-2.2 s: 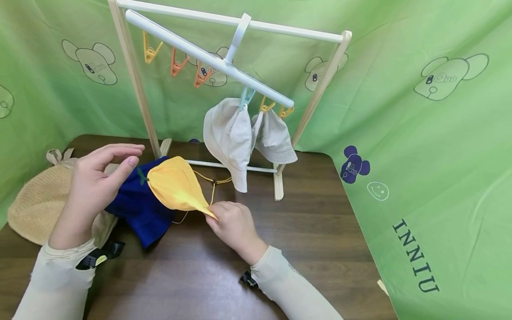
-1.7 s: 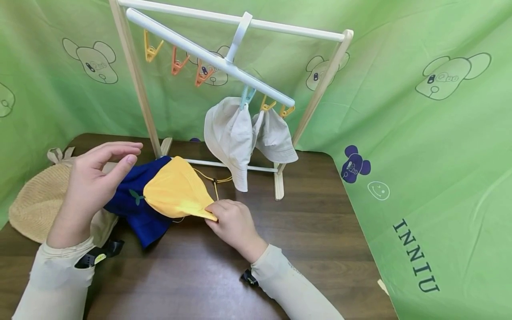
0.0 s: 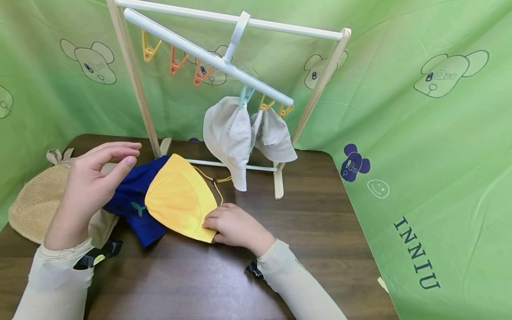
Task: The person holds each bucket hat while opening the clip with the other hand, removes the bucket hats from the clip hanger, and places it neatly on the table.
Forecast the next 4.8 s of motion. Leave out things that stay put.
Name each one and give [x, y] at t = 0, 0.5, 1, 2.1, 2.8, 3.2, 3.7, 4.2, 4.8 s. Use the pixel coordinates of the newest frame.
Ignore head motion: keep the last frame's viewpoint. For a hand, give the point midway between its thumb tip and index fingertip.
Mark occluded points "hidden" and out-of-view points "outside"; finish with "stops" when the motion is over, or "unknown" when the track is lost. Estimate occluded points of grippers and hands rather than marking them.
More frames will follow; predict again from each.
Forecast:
right hand: [222, 232] [223, 235] [227, 228] [254, 187] [269, 172] [267, 173] [259, 172] [254, 172] [256, 174]

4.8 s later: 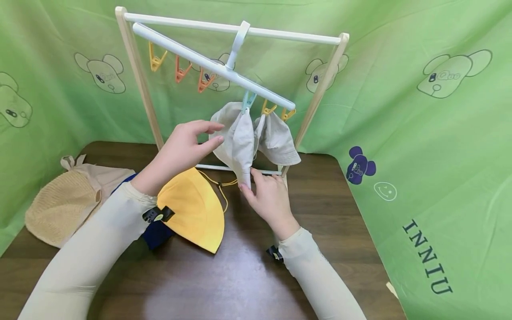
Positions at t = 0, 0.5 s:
left hand: [238, 134] [250, 111]

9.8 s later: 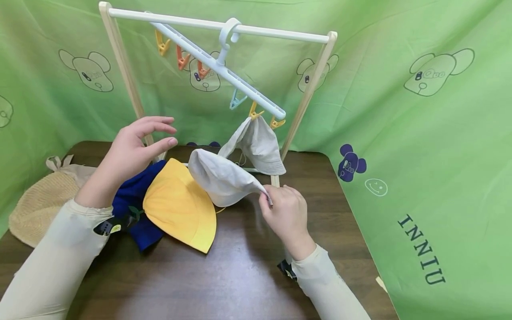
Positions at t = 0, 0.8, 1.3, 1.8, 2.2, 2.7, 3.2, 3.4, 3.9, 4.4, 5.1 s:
light grey Smile bucket hat: [224, 180] [211, 187] [200, 191] [192, 194] [192, 199] [194, 199] [195, 199] [196, 200] [196, 200] [201, 200] [207, 200]
left hand: [190, 137] [168, 166] [151, 167] stops
right hand: [280, 194] [266, 203] [256, 209] [248, 216] [244, 221] [249, 223] [254, 228] [254, 230] [250, 236] [259, 228] [269, 221]

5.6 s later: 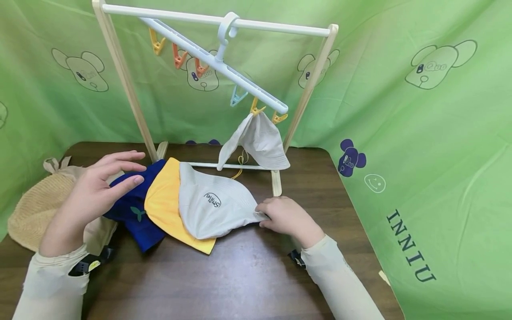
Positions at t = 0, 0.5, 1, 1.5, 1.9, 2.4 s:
left hand: [156, 175] [162, 180] [172, 181] [181, 175] [196, 166] [223, 157]
right hand: [274, 220] [284, 199] [301, 179] [309, 171] [309, 167] [308, 167]

